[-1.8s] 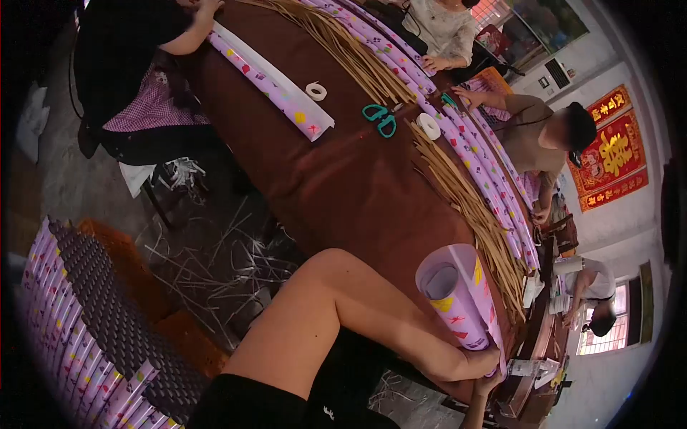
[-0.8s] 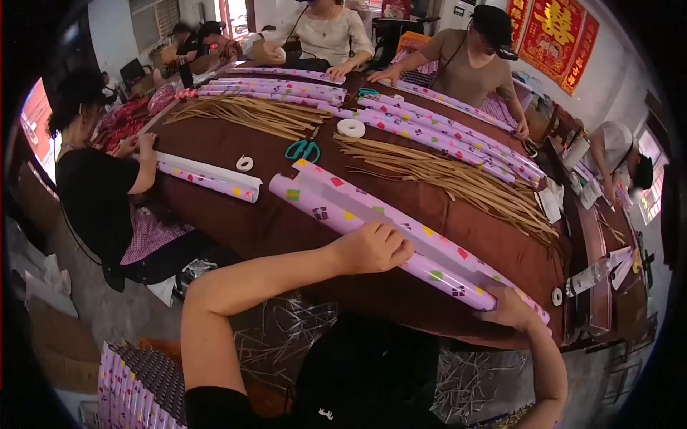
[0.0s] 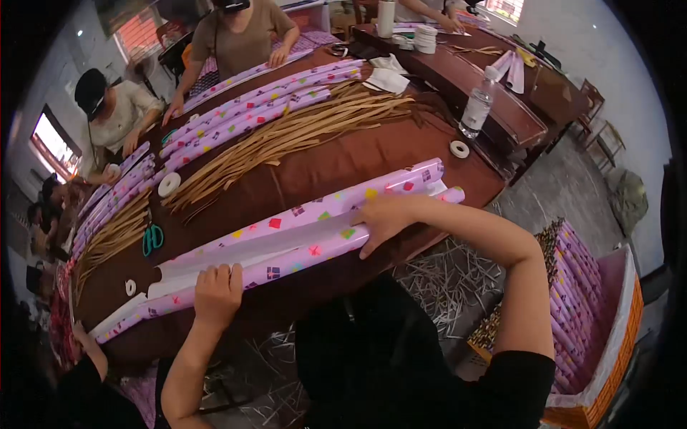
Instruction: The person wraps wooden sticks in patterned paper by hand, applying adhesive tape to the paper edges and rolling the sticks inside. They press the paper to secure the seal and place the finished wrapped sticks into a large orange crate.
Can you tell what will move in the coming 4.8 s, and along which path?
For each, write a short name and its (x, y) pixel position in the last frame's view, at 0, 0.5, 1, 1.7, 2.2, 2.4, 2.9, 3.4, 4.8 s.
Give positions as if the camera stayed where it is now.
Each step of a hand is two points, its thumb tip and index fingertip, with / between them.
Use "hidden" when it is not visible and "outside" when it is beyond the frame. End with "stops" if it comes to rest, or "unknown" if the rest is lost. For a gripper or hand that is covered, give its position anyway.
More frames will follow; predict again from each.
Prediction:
purple patterned wrapping paper: (295, 240) (302, 222) (233, 221) (281, 241) (276, 254) (280, 253) (282, 258) (282, 237) (282, 255)
left hand: (236, 278)/(235, 268) (180, 277)/(166, 270) (163, 266)/(159, 260) (249, 276)/(248, 257) (270, 273)/(262, 268) (276, 272)/(269, 265) (277, 286)/(271, 274) (185, 353)/(154, 317) (193, 330)/(196, 326)
right hand: (365, 255)/(364, 232) (287, 258)/(284, 246) (243, 248)/(245, 235) (373, 228)/(357, 208) (391, 227)/(373, 204) (390, 225)/(372, 202) (391, 229)/(381, 207) (427, 195)/(429, 170) (422, 186)/(418, 174)

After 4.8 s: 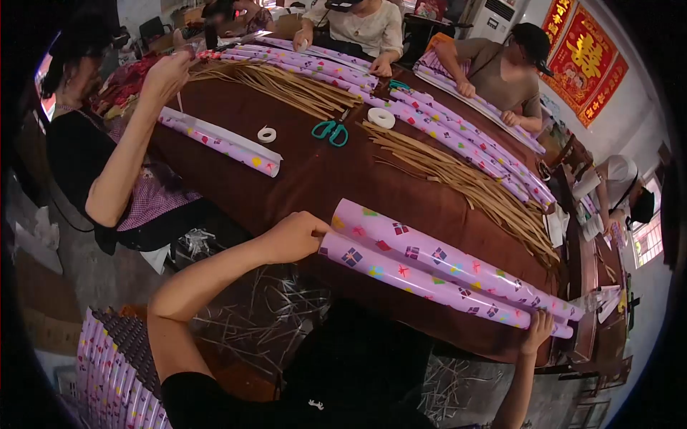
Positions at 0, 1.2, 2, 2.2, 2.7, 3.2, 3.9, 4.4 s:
purple patterned wrapping paper: (449, 276) (465, 291) (472, 292) (466, 293) (455, 266) (466, 274) (463, 300) (389, 246)
left hand: (327, 245)/(332, 244) (349, 205)/(360, 193) (401, 265)/(422, 246) (420, 289)/(442, 273) (391, 245)/(406, 232) (388, 242)/(400, 229) (411, 304)/(433, 284) (448, 284)/(442, 280)
right hand: (529, 320)/(535, 311) (493, 335)/(503, 314) (470, 324)/(480, 306) (459, 314)/(466, 295) (422, 283)/(423, 272) (473, 304)/(477, 295) (457, 317)/(465, 309) (401, 288)/(401, 258)

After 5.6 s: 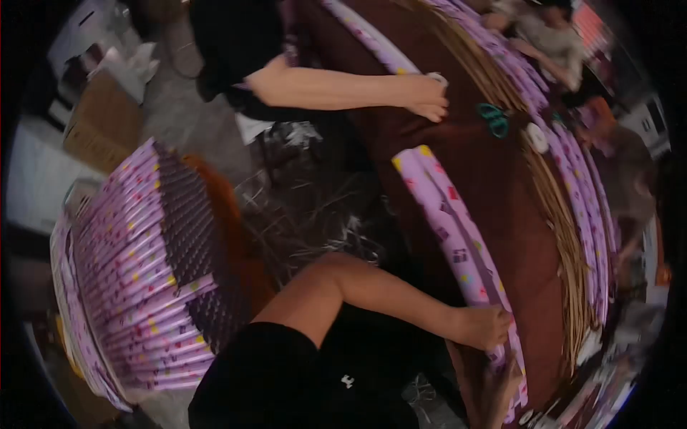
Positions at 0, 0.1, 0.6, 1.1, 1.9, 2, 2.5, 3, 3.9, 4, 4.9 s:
purple patterned wrapping paper: (478, 284) (479, 290) (484, 296) (503, 301) (503, 338) (508, 336) (519, 328) (496, 331) (490, 322) (489, 320) (503, 328)
left hand: (491, 341)/(497, 331) (490, 337)/(498, 329) (491, 344)/(499, 336) (493, 305)/(507, 300) (476, 295)/(499, 292) (480, 287)/(503, 285) (499, 272)/(521, 269) (476, 337)/(496, 327) (480, 349)/(498, 336) (478, 349)/(495, 335) (474, 276)/(498, 282)
right hand: (488, 366)/(510, 345) (486, 370)/(509, 349) (486, 375)/(507, 364) (489, 383)/(510, 368) (491, 375)/(511, 370) (495, 371)/(514, 367) (503, 369)/(530, 353) (491, 393)/(514, 384) (480, 386)/(508, 369) (479, 386)/(506, 369) (507, 406)/(511, 393)

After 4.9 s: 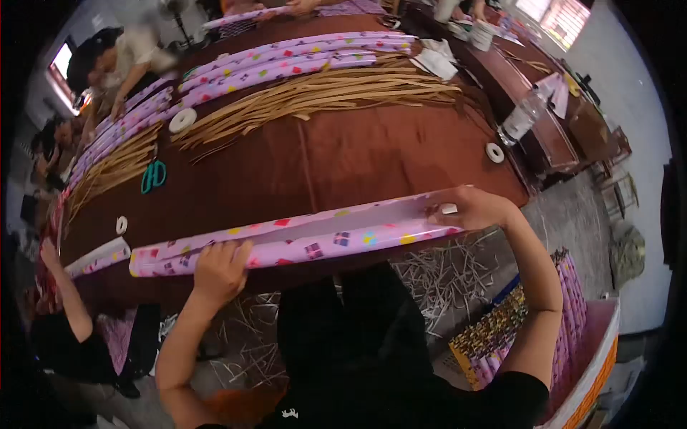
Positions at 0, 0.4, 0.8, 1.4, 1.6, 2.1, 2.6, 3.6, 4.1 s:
purple patterned wrapping paper: (301, 239) (336, 232) (338, 248) (316, 249) (323, 228) (283, 224) (321, 231) (313, 231) (307, 231)
left hand: (240, 265)/(248, 241) (209, 263)/(207, 244) (196, 266)/(195, 245) (191, 259)/(182, 226) (179, 248)/(177, 219) (161, 230)/(154, 203) (226, 266)/(228, 233) (287, 258)/(292, 228) (285, 255)/(288, 228)
right hand: (431, 222)/(422, 208) (497, 212)/(475, 209) (489, 251)/(472, 240) (460, 238)/(460, 252) (494, 225)/(482, 216) (528, 240)/(533, 214) (544, 180)/(552, 163) (532, 426)/(565, 423) outside

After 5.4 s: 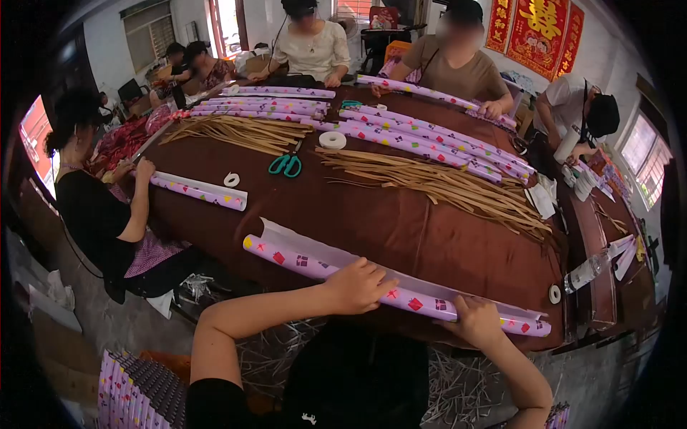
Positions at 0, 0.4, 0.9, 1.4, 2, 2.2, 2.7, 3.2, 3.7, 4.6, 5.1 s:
purple patterned wrapping paper: (403, 290) (400, 287) (407, 285) (405, 279) (409, 270) (411, 271) (410, 268) (402, 280) (395, 283) (394, 284) (385, 288)
left hand: (377, 303)/(394, 281) (386, 300)/(405, 277) (401, 303)/(416, 281) (407, 300)/(418, 279) (407, 295)/(408, 275) (410, 289)/(409, 269) (407, 285)/(408, 262) (392, 282)/(396, 272) (385, 286)/(393, 276) (374, 303)/(389, 277) (335, 292)/(345, 273)
right hand: (442, 323)/(457, 302) (452, 320)/(459, 300) (458, 322)/(461, 298) (457, 315)/(456, 289) (449, 304)/(456, 281) (451, 299)/(457, 280) (441, 291)/(450, 269) (436, 309)/(446, 286) (415, 308)/(426, 286) (423, 297)/(422, 291) (533, 307)/(551, 291)

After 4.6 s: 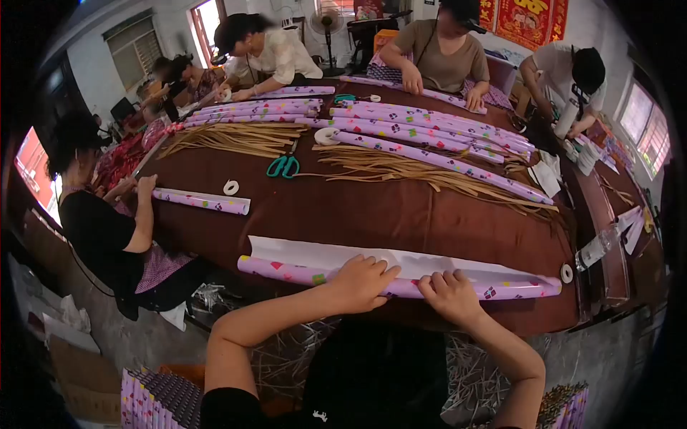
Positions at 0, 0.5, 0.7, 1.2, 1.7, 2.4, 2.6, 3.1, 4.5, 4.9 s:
purple patterned wrapping paper: (403, 277) (392, 283) (383, 281) (376, 282) (378, 273) (377, 273) (377, 275) (378, 279) (387, 289) (264, 262)
left hand: (384, 298)/(396, 271) (343, 291)/(351, 271) (326, 274)/(334, 262) (313, 287)/(325, 259) (347, 282)/(355, 259) (358, 285)/(365, 268) (358, 285)/(365, 268) (351, 290)/(358, 276) (384, 320)/(394, 266) (331, 321)/(345, 293)
right hand: (433, 288)/(432, 282) (545, 290)/(563, 272) (554, 299)/(553, 281) (540, 326)/(543, 290) (515, 313)/(518, 293) (469, 299)/(473, 265) (449, 291)/(445, 277) (456, 296)/(443, 283) (451, 332)/(450, 298) (419, 366)/(408, 341)

